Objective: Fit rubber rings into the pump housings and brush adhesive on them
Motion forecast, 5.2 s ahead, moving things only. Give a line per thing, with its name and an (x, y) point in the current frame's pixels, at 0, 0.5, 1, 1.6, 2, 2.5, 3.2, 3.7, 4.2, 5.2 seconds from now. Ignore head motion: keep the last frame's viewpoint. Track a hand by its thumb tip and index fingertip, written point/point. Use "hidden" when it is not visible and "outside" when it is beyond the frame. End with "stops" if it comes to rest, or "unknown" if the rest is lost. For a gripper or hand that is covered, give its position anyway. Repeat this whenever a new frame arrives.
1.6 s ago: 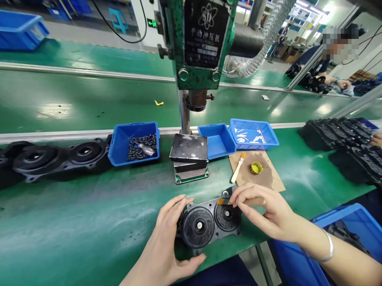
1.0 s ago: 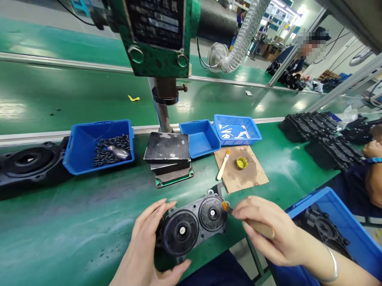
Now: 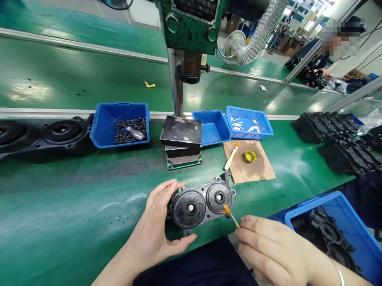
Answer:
wooden-handled adhesive brush: (238, 226) (251, 195) (228, 197) (218, 183) (224, 171) (237, 172) (255, 188) (265, 232) (266, 226) (242, 238)
right hand: (256, 259)/(239, 251) (259, 213)/(248, 208) (227, 203)/(223, 197) (213, 185)/(214, 180) (218, 173)/(222, 170) (236, 173)/(240, 172) (256, 190)/(261, 192) (261, 244)/(265, 250) (258, 232)/(267, 236) (242, 258)/(246, 268)

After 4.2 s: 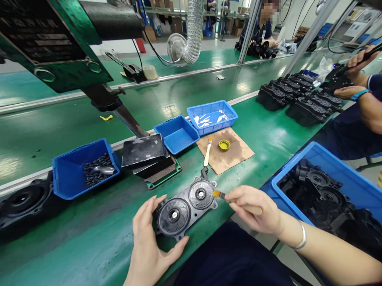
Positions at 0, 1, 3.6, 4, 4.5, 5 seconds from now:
black pump housing with two rubber rings: (187, 207) (187, 207) (186, 208) (187, 207) (179, 213) (168, 217)
wooden-handled adhesive brush: (237, 203) (221, 221) (242, 138) (201, 175) (168, 208) (147, 242)
left hand: (182, 226)/(153, 197) (182, 227)/(153, 198) (178, 225)/(153, 198) (182, 233)/(150, 202) (186, 237)/(137, 210) (186, 241)/(130, 218)
right hand: (234, 210)/(236, 211) (225, 239)/(224, 246) (247, 128)/(252, 130) (201, 173)/(207, 173) (169, 211)/(163, 217) (152, 243)/(136, 261)

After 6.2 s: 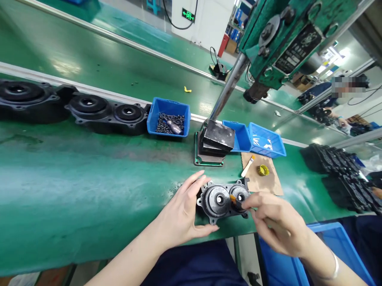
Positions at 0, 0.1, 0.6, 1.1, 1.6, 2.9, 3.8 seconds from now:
black pump housing with two rubber rings: (226, 200) (226, 201) (228, 200) (228, 200) (226, 198) (226, 200) (216, 202)
wooden-handled adhesive brush: (252, 210) (265, 209) (256, 233) (272, 229) (264, 195) (250, 182) (221, 200)
right hand: (258, 217)/(256, 224) (259, 209)/(265, 213) (251, 234)/(248, 235) (260, 228)/(260, 233) (255, 198)/(258, 201) (245, 183)/(250, 186) (222, 202)/(213, 199)

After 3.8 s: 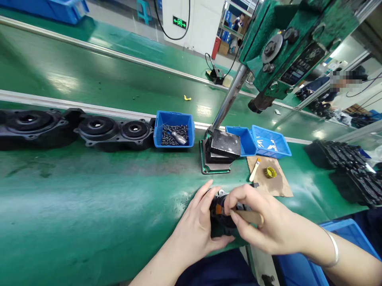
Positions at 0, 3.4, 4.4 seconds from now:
black pump housing with two rubber rings: (230, 213) hidden (223, 216)
wooden-handled adhesive brush: (239, 214) (280, 183) (280, 183)
black pump cover with spout: hidden (318, 239) (227, 210)
right hand: (239, 215)/(230, 213) (337, 229)/(298, 216) (243, 220)/(223, 223)

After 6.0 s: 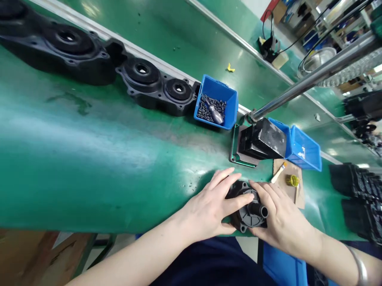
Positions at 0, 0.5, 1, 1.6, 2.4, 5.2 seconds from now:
black pump housing with two rubber rings: (242, 207) (242, 205) (236, 196) (239, 200) hidden hidden
black pump housing with two rubber rings: (158, 86) (158, 86) (158, 86) (158, 86) hidden (197, 190)
left hand: (234, 224)/(251, 198) (239, 228)/(251, 196) (252, 215)/(225, 166) (248, 211)/(226, 170) unknown
right hand: (247, 218)/(250, 183) (244, 215)/(248, 182) (246, 219)/(245, 181) (243, 218)/(245, 184) (242, 210)/(239, 181) (310, 204)/(300, 203)

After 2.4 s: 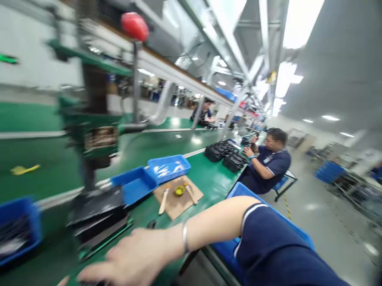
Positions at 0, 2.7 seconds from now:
wooden-handled adhesive brush: (190, 193) (198, 190)
right hand: (128, 282)/(102, 263) (201, 190)/(198, 195)

